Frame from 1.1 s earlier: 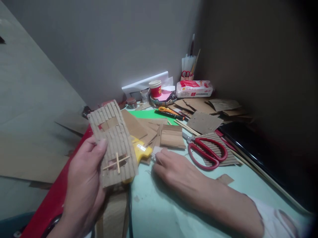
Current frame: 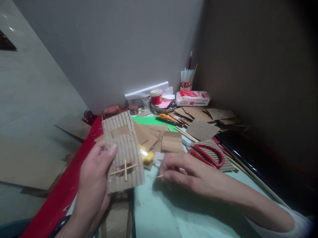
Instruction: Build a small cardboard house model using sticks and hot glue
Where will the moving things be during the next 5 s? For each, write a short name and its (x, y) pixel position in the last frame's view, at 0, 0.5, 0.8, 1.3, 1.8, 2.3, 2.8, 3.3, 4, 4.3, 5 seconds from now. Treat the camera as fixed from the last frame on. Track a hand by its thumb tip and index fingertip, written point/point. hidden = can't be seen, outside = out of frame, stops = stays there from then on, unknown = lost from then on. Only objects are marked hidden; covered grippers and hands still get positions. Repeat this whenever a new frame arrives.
corrugated cardboard wall panel with two windows: (123, 152) (124, 152) (127, 155) (130, 159) (136, 163) (130, 160) (145, 186) (144, 188) (148, 196) (144, 200) (145, 204)
short wooden stick: (160, 177) hidden hidden hidden hidden hidden (145, 165) (142, 168) hidden hidden (138, 174)
left hand: (118, 146)/(117, 141) (120, 145)/(118, 145) (123, 146)/(121, 146) (125, 148)/(123, 149) (129, 152)/(128, 152) (125, 150)/(110, 130) (139, 167)/(146, 165) (139, 169)/(144, 171) (138, 180)/(147, 190) (137, 171)/(146, 176) (141, 177)/(138, 192)
right hand: (161, 174)/(164, 183) (182, 190)/(181, 200) (169, 191)/(173, 199) unknown

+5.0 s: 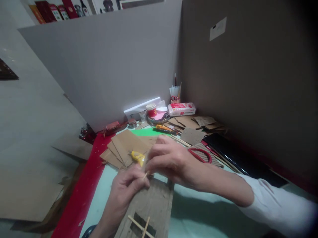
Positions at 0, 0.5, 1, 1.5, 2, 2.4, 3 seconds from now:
corrugated cardboard wall panel with two windows: (153, 197) (152, 200) (145, 190) (139, 181) (158, 186) (167, 183) (174, 182)
short wooden stick: (146, 175) (142, 179) (139, 173) (138, 176) (156, 158) (166, 154) (155, 179)
left hand: (148, 177)/(147, 190) (144, 179)/(145, 193) (136, 174)/(143, 182) (134, 177)/(142, 182) (144, 177)/(152, 176) (153, 178)/(160, 171) (153, 172)/(154, 179)
right hand: (149, 168)/(147, 175) (151, 169)/(145, 175) (146, 164)/(149, 173) (148, 192)/(143, 193) (164, 153)/(173, 170) (169, 147)/(177, 165) (157, 175)/(165, 195)

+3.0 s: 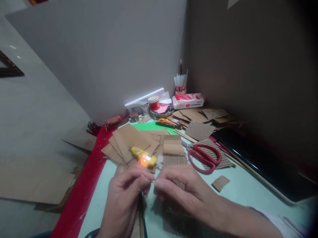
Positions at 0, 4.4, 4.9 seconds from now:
short wooden stick: (153, 182) (160, 190) (162, 196)
right hand: (154, 178)/(164, 201) (170, 203)/(183, 200) (166, 193)/(179, 211)

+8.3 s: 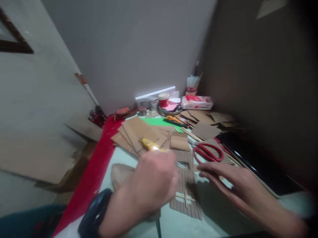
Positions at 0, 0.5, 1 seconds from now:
left hand: (171, 166)/(173, 175) (162, 157)/(165, 167) (165, 160)/(162, 165)
right hand: (207, 175)/(197, 173) (197, 163)/(197, 166) (190, 159)/(188, 150)

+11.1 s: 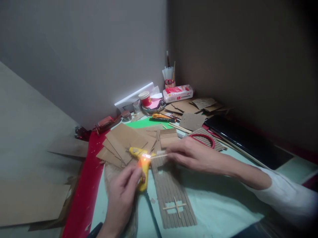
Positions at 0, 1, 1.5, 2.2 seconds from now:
corrugated cardboard wall panel with two windows: (170, 189) (170, 189) (170, 189) (161, 184)
longer thin wooden stick: (158, 157) (164, 168) (166, 161) (152, 155)
right hand: (168, 158)/(173, 166) (175, 168)/(173, 165) (176, 160)/(177, 159) (159, 154)/(167, 153)

